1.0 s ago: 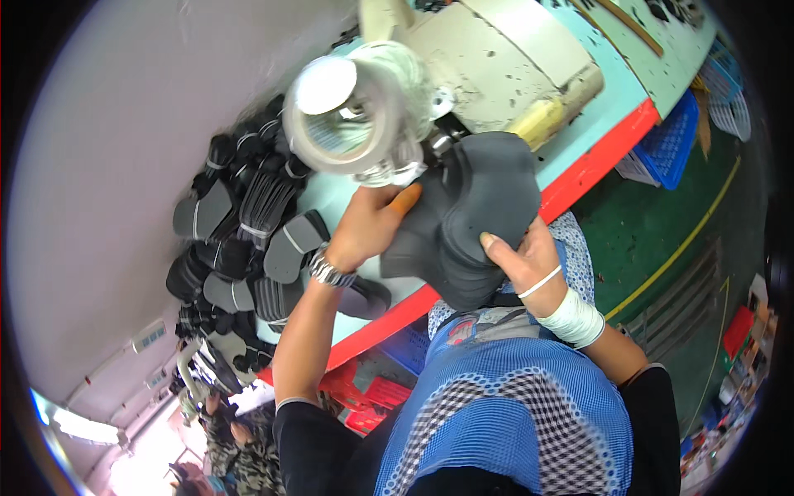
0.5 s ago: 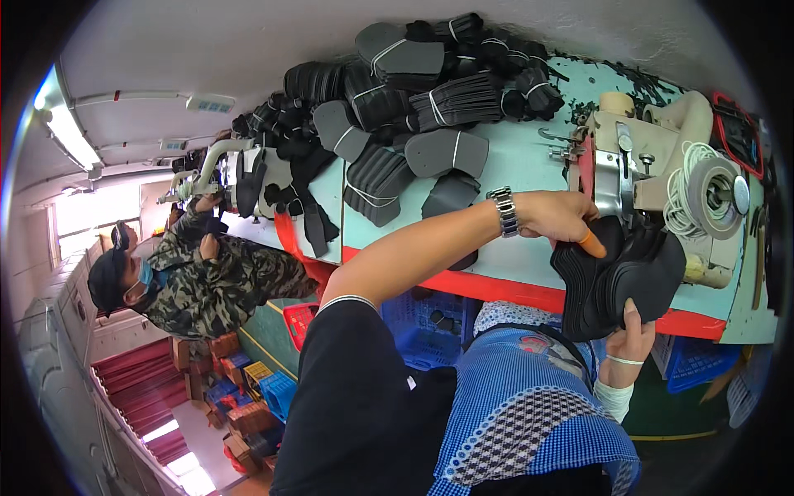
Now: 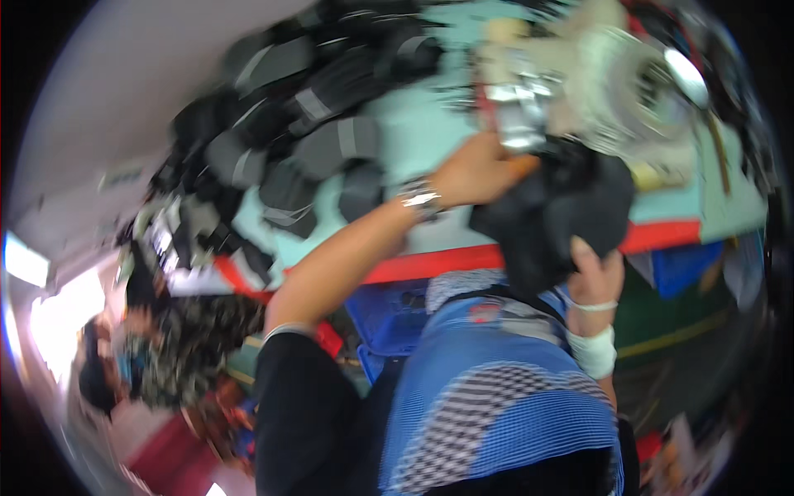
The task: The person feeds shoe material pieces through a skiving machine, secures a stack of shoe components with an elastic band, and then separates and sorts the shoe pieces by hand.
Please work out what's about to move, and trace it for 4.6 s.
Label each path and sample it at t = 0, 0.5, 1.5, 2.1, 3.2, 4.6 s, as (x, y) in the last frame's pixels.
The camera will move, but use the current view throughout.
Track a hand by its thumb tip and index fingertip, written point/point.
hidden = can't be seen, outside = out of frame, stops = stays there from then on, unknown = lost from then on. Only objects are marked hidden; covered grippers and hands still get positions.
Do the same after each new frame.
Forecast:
stack of black shoe pieces: (558, 213) (546, 217) (553, 217) (561, 215) (574, 217) (510, 226)
left hand: (529, 167)/(508, 185) (521, 180)/(512, 190) (506, 180)/(496, 188) (516, 190)/(512, 190) (513, 172)/(513, 186) (339, 234)/(329, 226)
right hand: (578, 240)/(588, 210) (569, 245)/(576, 223) (571, 246)/(583, 217) (577, 247)/(585, 220) (588, 253)/(593, 227) (532, 257)/(531, 250)

